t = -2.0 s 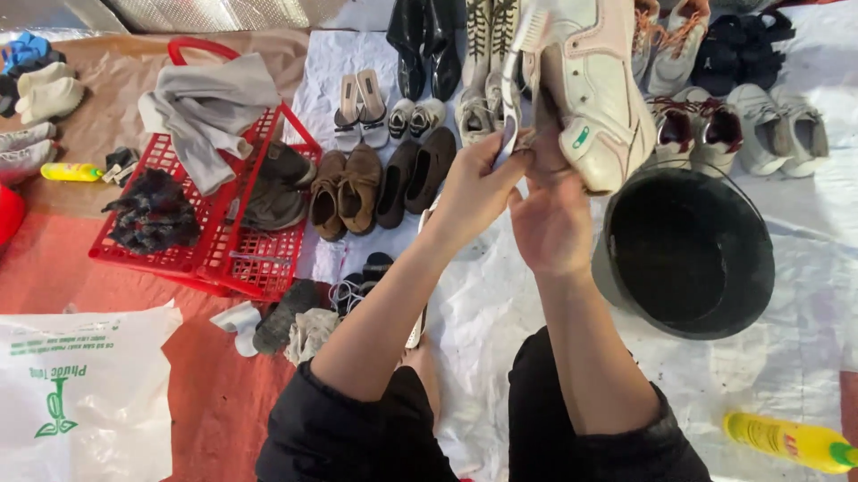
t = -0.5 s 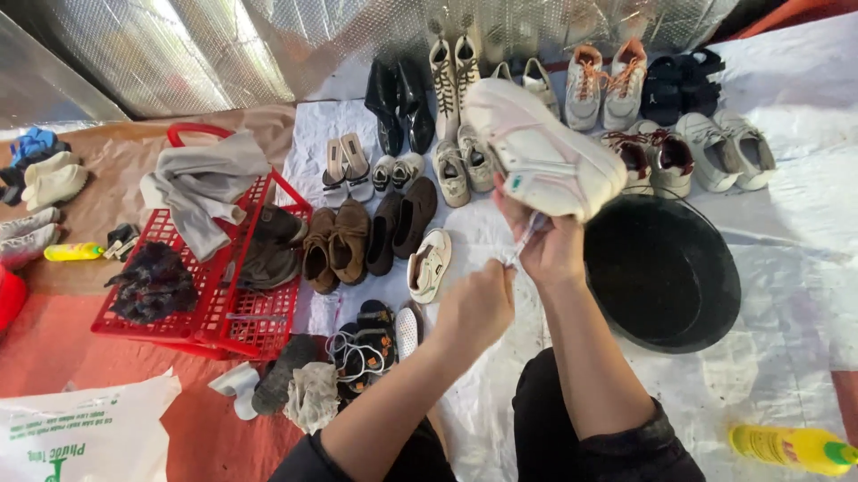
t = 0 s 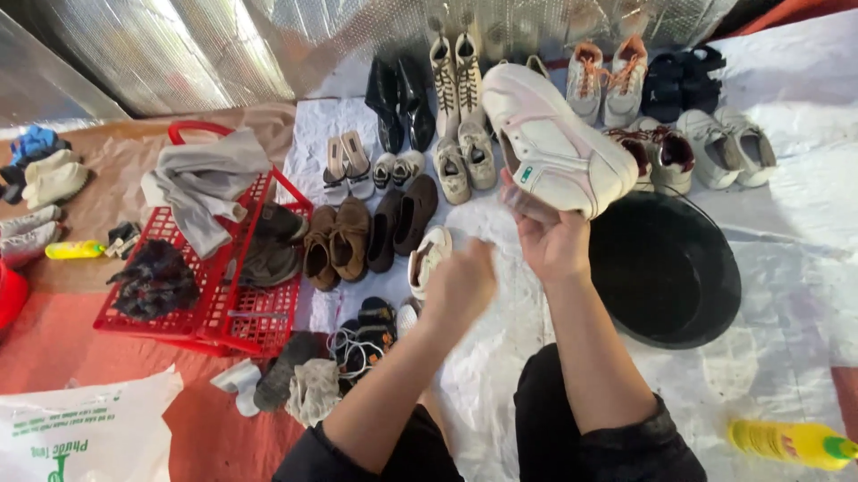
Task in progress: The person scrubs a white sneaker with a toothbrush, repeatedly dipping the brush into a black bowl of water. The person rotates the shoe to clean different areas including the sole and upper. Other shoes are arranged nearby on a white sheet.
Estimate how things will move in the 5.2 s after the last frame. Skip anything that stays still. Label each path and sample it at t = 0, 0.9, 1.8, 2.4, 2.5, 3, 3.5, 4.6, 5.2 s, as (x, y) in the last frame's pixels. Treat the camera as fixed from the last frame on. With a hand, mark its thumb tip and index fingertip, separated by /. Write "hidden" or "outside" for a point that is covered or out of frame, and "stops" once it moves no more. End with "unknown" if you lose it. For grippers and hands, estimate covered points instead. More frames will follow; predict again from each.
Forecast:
white sneaker with pink trim and green tag: (555, 141) (566, 137) (548, 142) (548, 140) (540, 142) (547, 143) (702, 130) (750, 139) (745, 136)
white and purple toothbrush: (493, 230) (497, 225) (485, 216) (488, 212) (518, 230) (484, 195) (563, 264) (583, 229) (662, 236)
left hand: (488, 253)/(479, 264) (491, 254)/(481, 260) (479, 235)/(468, 247) (481, 237)/(466, 252) (500, 264)/(497, 274) (476, 223)/(466, 245) (543, 280)/(546, 268) (562, 252)/(557, 259) (620, 258)/(617, 256)
right hand: (561, 180)/(530, 169) (573, 177)/(537, 164) (554, 180)/(521, 161) (542, 180)/(516, 172) (546, 176)/(515, 166) (552, 182)/(522, 165) (683, 180)/(645, 152) (708, 180)/(709, 151) (707, 174)/(696, 143)

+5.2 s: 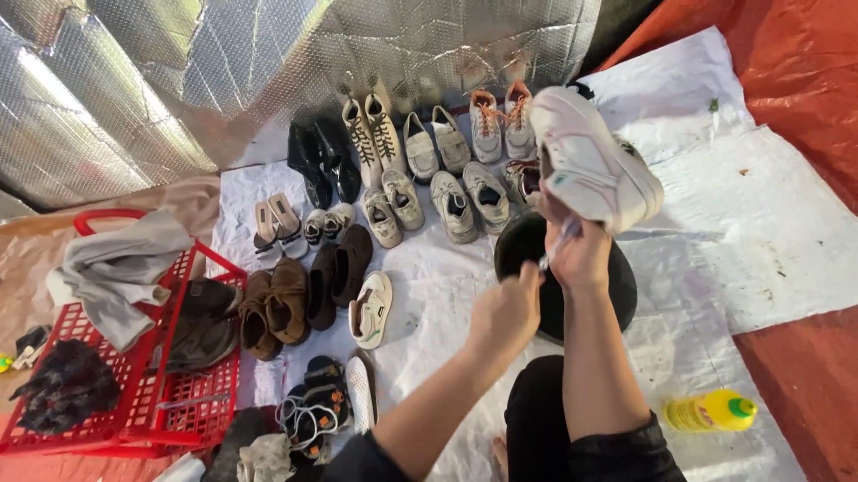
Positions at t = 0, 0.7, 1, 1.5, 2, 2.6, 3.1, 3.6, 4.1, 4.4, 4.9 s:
white sneaker with pink trim and green tag: (593, 158) (583, 157) (574, 158) (566, 155) (566, 159) (564, 161) (583, 170) (584, 164) (600, 167) stops
white and purple toothbrush: (554, 249) (517, 237) (515, 233) (541, 239) (527, 223) (513, 219) (533, 257) (523, 210) (532, 240) (525, 205) (539, 260)
left hand: (523, 274)/(524, 273) (508, 262)/(507, 259) (508, 251)/(503, 248) (534, 273)/(528, 268) (523, 253)/(519, 249) (505, 253)/(501, 252) (523, 291)/(517, 296) (526, 240)/(515, 245) (533, 273)/(530, 279) (527, 237)/(523, 248) (534, 292)/(533, 285)
right hand: (573, 192)/(560, 168) (572, 196)/(543, 174) (560, 199)/(528, 180) (553, 194)/(521, 176) (555, 199)/(535, 179) (546, 201)/(520, 182) (570, 202)/(544, 176) (563, 203)/(532, 183) (580, 199)/(550, 179) (568, 198)/(541, 179) (565, 200)/(543, 179)

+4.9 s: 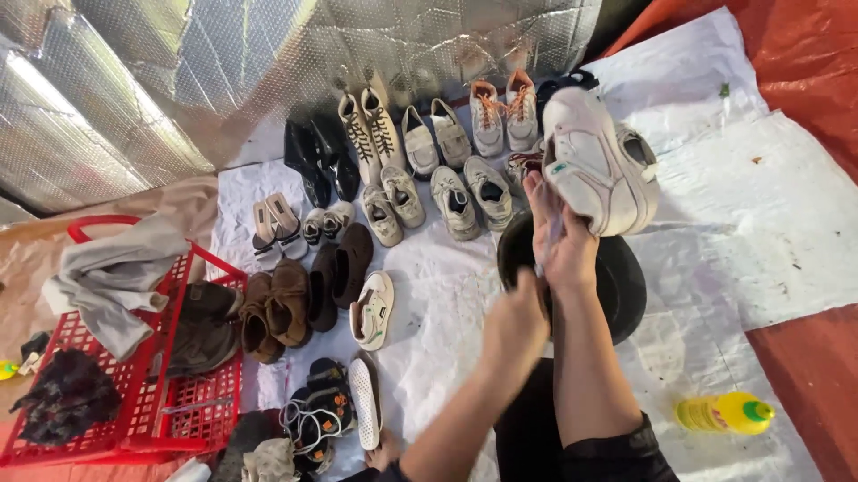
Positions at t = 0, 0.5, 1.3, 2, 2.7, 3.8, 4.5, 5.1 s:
white sneaker with pink trim and green tag: (597, 162) (567, 163) (562, 162) (574, 169) (556, 192) (489, 227) (549, 206) (568, 199)
white and purple toothbrush: (539, 261) (518, 217) (532, 248) (542, 247) (480, 192) (433, 250) (500, 224) (544, 227)
left hand: (534, 295)/(533, 286) (513, 252)/(509, 243) (527, 271)/(524, 270) (537, 277)/(531, 285) (539, 217)/(510, 204) (490, 252)/(456, 232) (542, 256)/(512, 215) (547, 246)/(537, 207)
right hand: (566, 199)/(542, 177) (543, 208)/(508, 189) (552, 201)/(515, 177) (566, 196)/(522, 175) (565, 245)/(535, 242) (542, 269)/(553, 260) (573, 256)/(586, 205) (653, 234)/(604, 205)

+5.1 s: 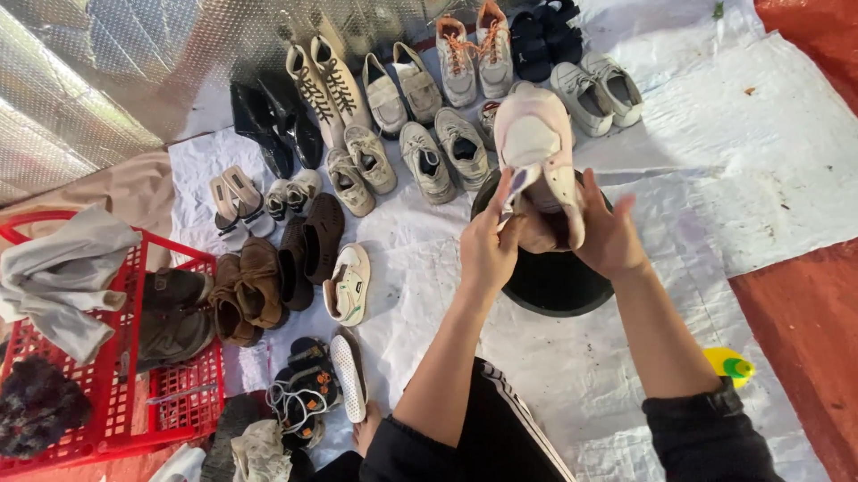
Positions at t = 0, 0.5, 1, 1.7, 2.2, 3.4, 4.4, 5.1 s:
white sneaker with pink trim and green tag: (539, 163) (582, 136) (562, 148) (513, 176) (526, 166) (589, 119) (521, 156) (520, 170)
white and purple toothbrush: (513, 197) (519, 225) (524, 243) (478, 224) (515, 264) (523, 213) (525, 254) (526, 274)
left hand: (518, 217)/(504, 176) (518, 262)/(516, 262) (513, 263)/(503, 269) (486, 238)/(474, 241) (504, 289)/(497, 303) (507, 248)/(497, 243) (513, 301)/(502, 270) (528, 288)/(530, 307)
right hand: (632, 198)/(579, 166) (631, 156)/(582, 155) (610, 156)/(576, 164) (572, 185)/(561, 196) (584, 172)/(564, 172) (638, 142)/(592, 137) (578, 160)/(568, 159) (581, 174)/(559, 187)

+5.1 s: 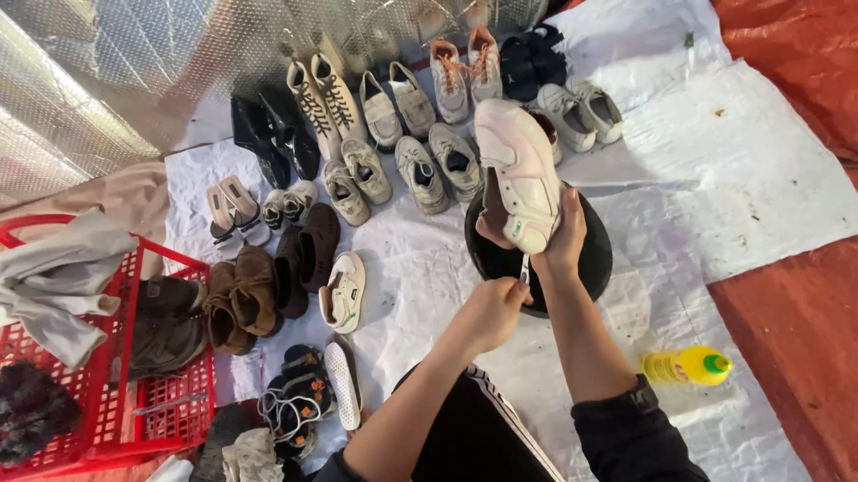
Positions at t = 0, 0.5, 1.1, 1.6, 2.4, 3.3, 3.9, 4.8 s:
white sneaker with pink trim and green tag: (517, 175) (524, 177) (580, 163) (515, 149) (589, 138) (661, 214) (696, 198) (672, 178)
white and purple toothbrush: (524, 273) (512, 246) (514, 189) (491, 185) (554, 175) (525, 173) (501, 219) (530, 241)
left hand: (527, 286)/(529, 306) (506, 273)/(525, 282) (532, 237)/(518, 246) (501, 223)/(497, 220) (536, 216)/(528, 208) (547, 222)/(524, 223) (485, 236)/(483, 217) (513, 258)/(499, 277)
right hand: (574, 178)/(554, 191) (581, 192)/(564, 199) (572, 202)/(529, 196) (582, 180)/(537, 188) (593, 224)/(612, 142) (661, 164)/(562, 137) (667, 167)/(595, 153) (632, 167)/(580, 154)

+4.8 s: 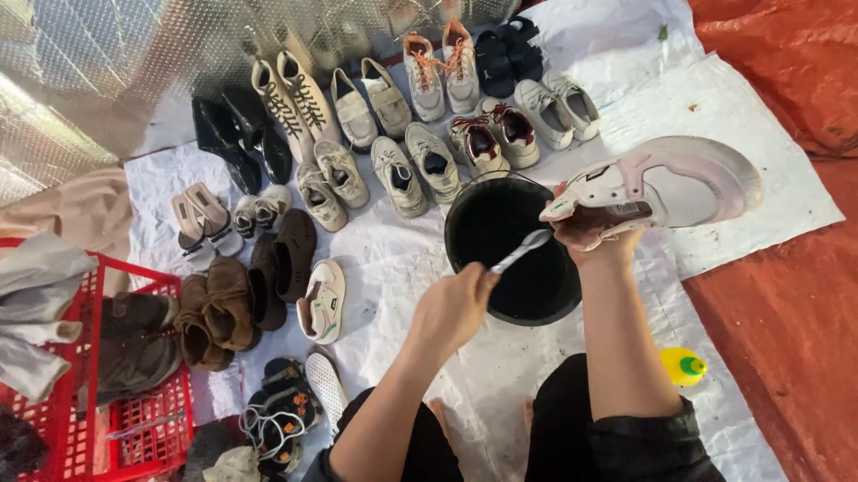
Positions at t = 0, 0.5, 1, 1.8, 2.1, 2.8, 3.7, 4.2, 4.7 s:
white sneaker with pink trim and green tag: (653, 189) (660, 195) (611, 192) (611, 209) (615, 181) (579, 189) (580, 204) (632, 193) (577, 204)
white and purple toothbrush: (513, 256) (532, 259) (512, 250) (507, 244) (512, 240) (497, 238) (498, 238) (527, 244) (493, 237)
left hand: (496, 275)/(482, 292) (526, 289)/(515, 300) (504, 274)/(496, 292) (509, 248)/(496, 265) (499, 264)/(487, 276) (493, 252)/(483, 263) (498, 244)/(489, 251) (518, 266)/(506, 273) (497, 244)/(481, 247)
right hand: (614, 177)/(562, 163) (595, 186)/(551, 172) (563, 190)/(524, 175) (547, 211)/(515, 189) (579, 186)/(556, 166) (571, 189)/(546, 169) (577, 190)/(551, 168) (606, 183)/(579, 160) (586, 195)/(558, 173)

